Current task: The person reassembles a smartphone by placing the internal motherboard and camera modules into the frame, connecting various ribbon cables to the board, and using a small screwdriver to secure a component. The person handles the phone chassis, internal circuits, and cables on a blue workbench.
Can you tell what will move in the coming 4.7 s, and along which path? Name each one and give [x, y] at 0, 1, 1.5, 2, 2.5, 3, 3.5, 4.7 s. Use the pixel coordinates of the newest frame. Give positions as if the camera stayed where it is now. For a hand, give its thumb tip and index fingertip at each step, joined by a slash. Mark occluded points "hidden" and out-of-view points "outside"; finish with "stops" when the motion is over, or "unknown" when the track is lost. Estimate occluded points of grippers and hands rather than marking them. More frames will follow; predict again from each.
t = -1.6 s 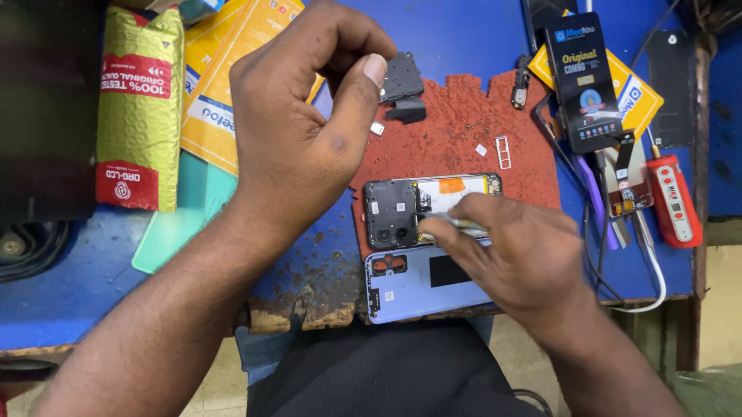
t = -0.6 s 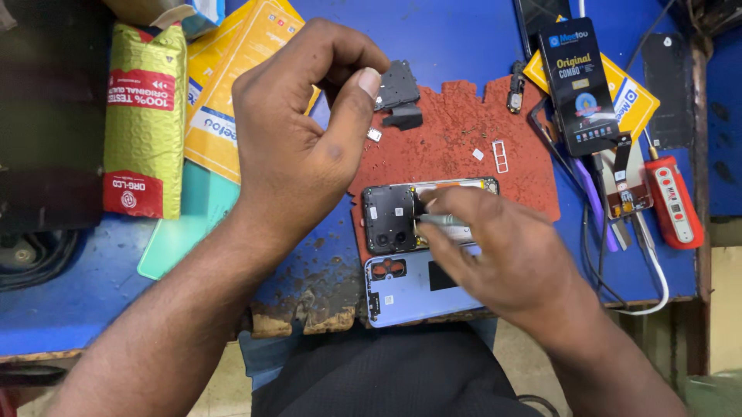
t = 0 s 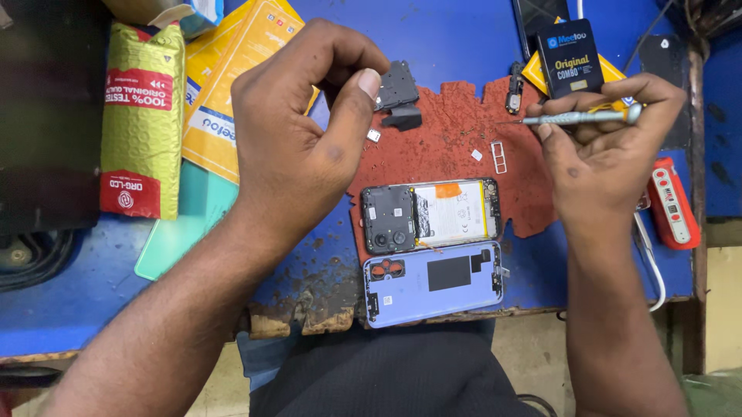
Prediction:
small pale blue screwdriver with yellow band: [576, 118] [476, 184] [469, 182] [468, 182] [468, 184] [432, 195] [437, 183] [566, 130]
left hand: [367, 73]/[373, 72] [365, 88]/[362, 89] [369, 87]/[366, 92] [369, 87]/[366, 92] [370, 84]/[366, 97] [372, 81]/[366, 82] [371, 84]/[365, 85] [370, 88]/[365, 89]
right hand: [547, 121]/[609, 98] [451, 193]/[502, 171] [442, 193]/[487, 170] [442, 192]/[490, 171] [441, 197]/[487, 174] [408, 204]/[420, 181] [403, 192]/[427, 167] [538, 130]/[598, 114]

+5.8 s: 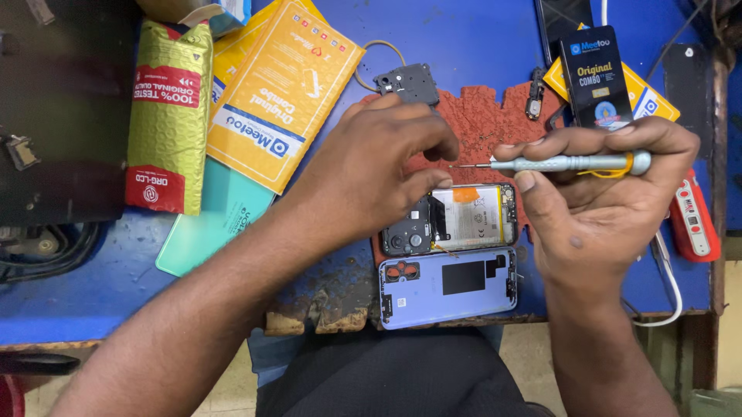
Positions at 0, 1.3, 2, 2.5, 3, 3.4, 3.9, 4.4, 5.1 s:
small pale blue screwdriver with yellow band: [562, 163] [464, 209] [435, 219] [415, 225] [419, 208] [420, 206] [578, 136] [583, 158] [562, 179]
left hand: [444, 183]/[442, 158] [417, 65]/[401, 99] [403, 60]/[385, 95] [404, 65]/[388, 93] [406, 75]/[393, 97] [408, 81]/[397, 94] [413, 89]/[403, 97] [464, 185]/[471, 154] [454, 184]/[443, 171]
right hand: [526, 162]/[605, 153] [439, 214]/[485, 189] [406, 220]/[424, 194] [404, 230]/[411, 207] [395, 218]/[414, 189] [402, 220]/[417, 186] [549, 141]/[609, 123] [560, 168]/[633, 141] [524, 179]/[608, 164]

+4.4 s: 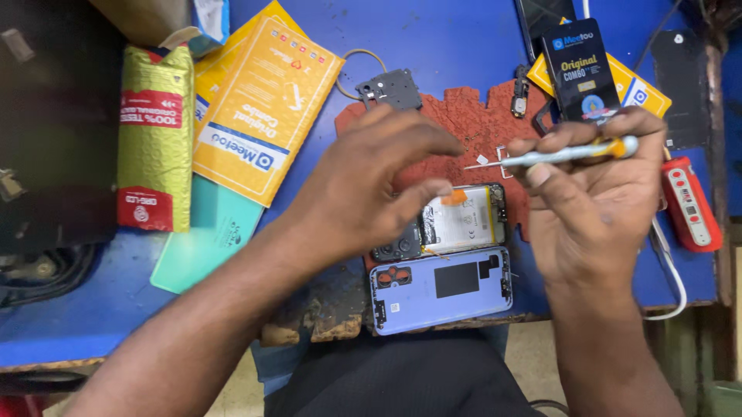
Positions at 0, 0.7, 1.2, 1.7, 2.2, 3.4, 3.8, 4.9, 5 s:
small pale blue screwdriver with yellow band: [559, 155] [535, 178] [489, 205] [416, 242] hidden [406, 237] [415, 233] [600, 171] [579, 185]
small black loudspeaker module: [519, 93] [519, 93] [519, 93] [519, 93] [519, 93] [519, 93] [519, 93] [523, 168] [508, 178]
left hand: [440, 189]/[445, 158] [433, 188]/[420, 176] [423, 149]/[424, 105] [375, 99]/[373, 93] [378, 108]/[374, 101] [387, 116]/[378, 109] [388, 121]/[385, 111] [425, 173]/[426, 155] [446, 189]/[449, 169]
right hand: [537, 166]/[608, 135] [499, 179]/[578, 161] [462, 215]/[522, 187] [400, 242]/[419, 224] [388, 258]/[391, 238] [382, 250]/[397, 221] [401, 248]/[399, 220] [542, 183]/[537, 150] [527, 199]/[528, 178]

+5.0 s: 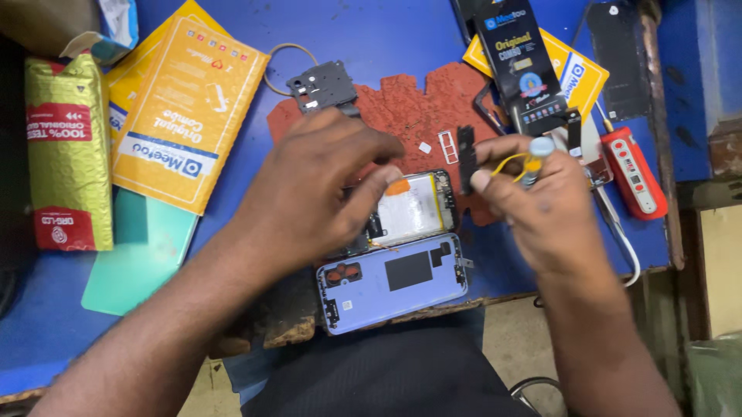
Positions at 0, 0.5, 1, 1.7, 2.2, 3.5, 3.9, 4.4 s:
small pale blue screwdriver with yellow band: [534, 162] [539, 182] [495, 198] [479, 198] [474, 202] [457, 222] [465, 226] [535, 136]
small black loudspeaker module: [467, 160] [480, 176] [448, 203] [438, 202] [436, 191] [441, 203] stops
left hand: [392, 179]/[393, 158] [435, 191]/[436, 168] [403, 247]/[408, 238] [409, 240]/[418, 226] [440, 242]/[437, 233] [404, 233]/[397, 197] [405, 233]/[392, 196] [404, 206]/[388, 192]
right hand: [485, 181]/[485, 159] [478, 190]/[490, 125] [448, 216]/[452, 177] [439, 219]/[436, 172] [453, 220]/[433, 173] [458, 232]/[439, 178] [452, 231]/[436, 177] [532, 140]/[575, 120]

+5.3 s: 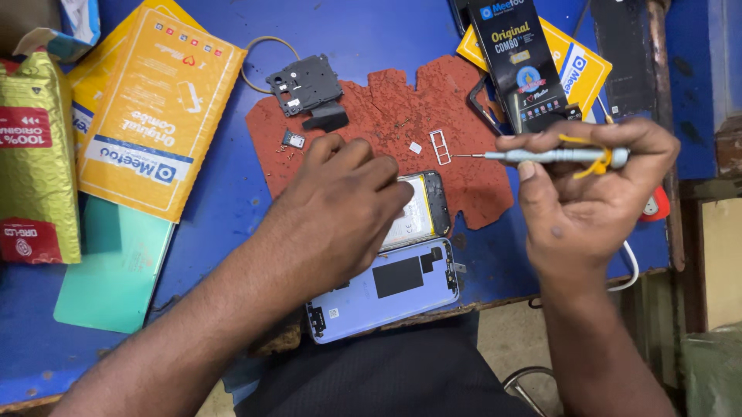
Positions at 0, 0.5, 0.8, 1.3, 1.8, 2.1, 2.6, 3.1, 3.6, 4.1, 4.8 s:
small pale blue screwdriver with yellow band: [550, 155] [517, 182] [511, 185] [480, 179] [472, 171] [470, 182] [474, 172] [479, 120] [515, 140] [529, 223] [525, 233]
left hand: [392, 214]/[396, 202] [411, 234]/[431, 201] [411, 232]/[431, 199] [411, 237]/[428, 204] [405, 241]/[421, 206] [404, 235]/[402, 210] [397, 228]/[395, 212] [401, 226]/[397, 210] [399, 226]/[398, 210] [390, 221]/[402, 202] [392, 217]/[402, 202]
right hand: [530, 155]/[595, 144] [495, 186]/[550, 172] [486, 189]/[540, 176] [456, 188]/[497, 155] [446, 190]/[476, 150] [445, 190]/[466, 164] [454, 189]/[473, 151] [451, 133]/[490, 103] [488, 149]/[547, 115] [496, 224]/[566, 211] [492, 235]/[554, 220]

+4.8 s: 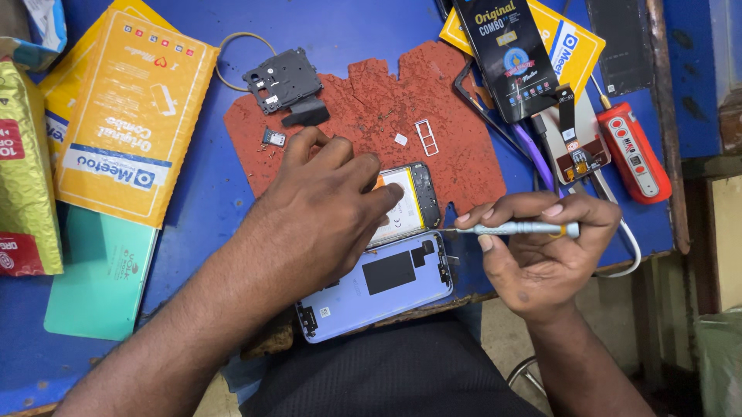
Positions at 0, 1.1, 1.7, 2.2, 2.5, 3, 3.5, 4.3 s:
small pale blue screwdriver with yellow band: [518, 228] [517, 233] [480, 233] [478, 240] [472, 239] [475, 241] [471, 248] [464, 118]
left hand: [379, 215]/[390, 200] [379, 219]/[390, 199] [377, 219]/[386, 203] [374, 221]/[384, 206] [376, 221]/[383, 206] [376, 217]/[382, 207] stops
right hand: [485, 230]/[548, 214] [481, 233]/[547, 222] [442, 239]/[491, 209] [453, 247]/[494, 227] [450, 248]/[494, 232] [459, 251]/[496, 238] [449, 258]/[475, 235] [433, 132]/[479, 101]

